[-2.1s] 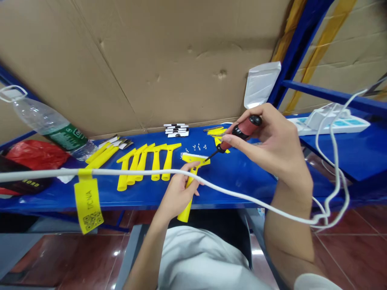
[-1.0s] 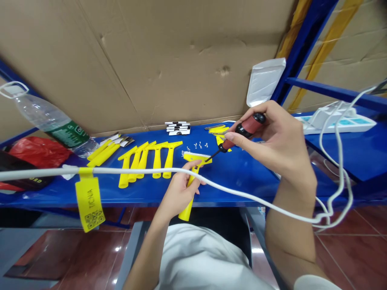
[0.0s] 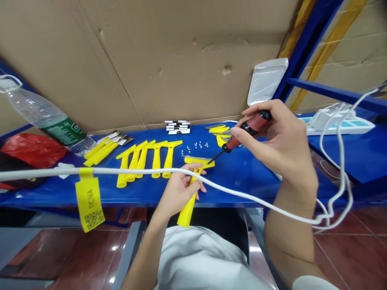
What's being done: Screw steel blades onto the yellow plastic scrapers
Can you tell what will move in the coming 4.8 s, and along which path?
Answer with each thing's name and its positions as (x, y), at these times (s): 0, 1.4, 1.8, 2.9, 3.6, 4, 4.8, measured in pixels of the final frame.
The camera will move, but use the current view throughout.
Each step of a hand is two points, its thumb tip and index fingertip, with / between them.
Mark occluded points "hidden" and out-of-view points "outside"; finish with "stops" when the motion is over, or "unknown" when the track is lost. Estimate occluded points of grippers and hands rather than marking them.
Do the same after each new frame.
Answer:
red and black screwdriver: (246, 131) (245, 131) (244, 132) (242, 135) (243, 140) stops
right hand: (232, 132)/(243, 115) (226, 134)/(243, 116) (227, 134)/(243, 117) (226, 138)/(240, 126) (234, 137)/(238, 131) (234, 135)/(240, 126) (233, 135)/(239, 125)

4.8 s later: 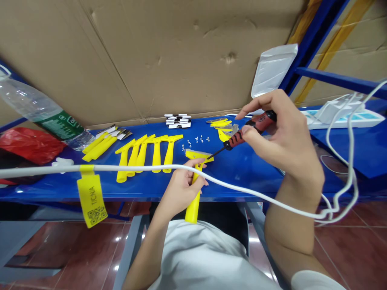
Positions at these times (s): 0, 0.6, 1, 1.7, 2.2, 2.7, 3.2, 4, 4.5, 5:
right hand: (238, 127)/(244, 117) (239, 123)/(245, 114) (240, 124)/(245, 114) (237, 122)/(245, 118) (235, 128)/(244, 118) (240, 126)/(244, 113) (239, 127)/(244, 112) (244, 120)/(252, 102) (244, 117)/(253, 98) (240, 124)/(248, 104)

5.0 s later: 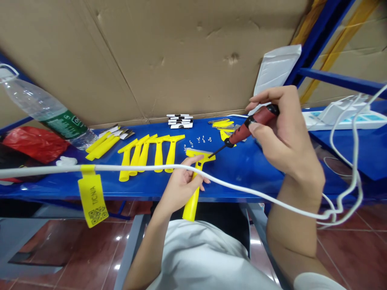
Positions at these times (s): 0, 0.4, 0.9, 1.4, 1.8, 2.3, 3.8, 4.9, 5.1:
red and black screwdriver: (250, 127) (249, 129) (249, 129) (249, 128) (250, 128) (253, 128) (249, 142) (253, 135) (253, 132)
steel scraper blade: (201, 151) (200, 151) (200, 151) (199, 151) (198, 150) (209, 153) stops
left hand: (206, 174)/(205, 158) (205, 175)/(205, 158) (204, 174)/(204, 157) (202, 176)/(204, 155) (203, 173)/(204, 158) (211, 169)/(191, 148) (214, 171)/(204, 164) stops
right hand: (243, 124)/(251, 104) (244, 126)/(249, 108) (245, 125)/(249, 111) (242, 125)/(248, 114) (242, 120)/(248, 113) (244, 117)/(254, 113) (232, 137)/(238, 135) (246, 129)/(252, 118) (245, 126)/(255, 118)

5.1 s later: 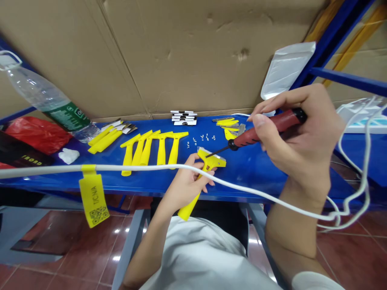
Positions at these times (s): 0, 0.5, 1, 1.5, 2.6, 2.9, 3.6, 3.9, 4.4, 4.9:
right hand: (255, 124)/(267, 116) (250, 127)/(265, 119) (249, 128)/(259, 118) (248, 127)/(259, 122) (251, 126)/(261, 117) (251, 125)/(258, 115) (250, 131)/(256, 123) (251, 133)/(258, 122) (251, 133)/(264, 110) (252, 137)/(271, 106)

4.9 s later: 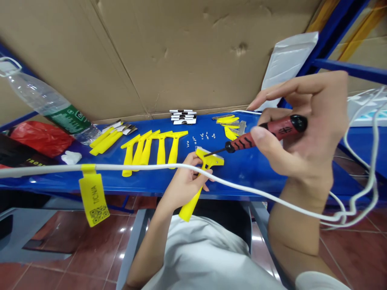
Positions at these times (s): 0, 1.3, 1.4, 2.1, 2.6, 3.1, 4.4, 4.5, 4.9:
red and black screwdriver: (262, 135) (260, 129) (262, 128) (277, 123) (297, 117) (299, 117) (369, 102) (361, 103) (351, 104)
yellow plastic scraper: (198, 182) (198, 182) (198, 182) (197, 180) (196, 162) (196, 162) (224, 156) (223, 160) (225, 160)
yellow plastic clamp plate: hidden hidden hidden hidden (208, 152) (208, 153) (248, 144) stops
left hand: (217, 169)/(208, 158) (218, 169)/(206, 158) (217, 168)/(206, 158) (216, 166)/(207, 159) (201, 163)/(210, 153) (201, 164)/(208, 154) (238, 145)/(250, 145) (238, 148)/(249, 148) (238, 148)/(245, 148)
right hand: (250, 134)/(268, 102) (245, 121)/(260, 116) (247, 120)/(261, 117) (271, 106)/(280, 105) (295, 92)/(301, 94) (299, 91)/(302, 98) outside/(386, 79) outside/(377, 79) outside/(370, 81)

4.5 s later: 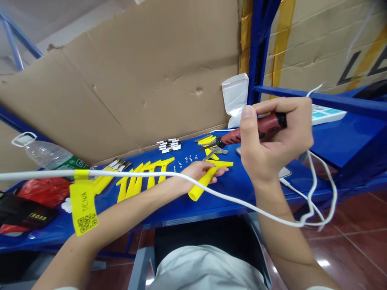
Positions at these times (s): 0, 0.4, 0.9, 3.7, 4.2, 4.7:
yellow plastic scraper: (206, 179) (208, 179) (193, 172) hidden (195, 150) hidden
left hand: (215, 166)/(224, 164) (215, 166)/(224, 164) (215, 151)/(211, 154) unknown
right hand: (248, 107)/(251, 117) (244, 107)/(249, 118) (250, 108)/(251, 116) (256, 106)/(257, 116) (253, 110)/(257, 116) (257, 109)/(258, 115)

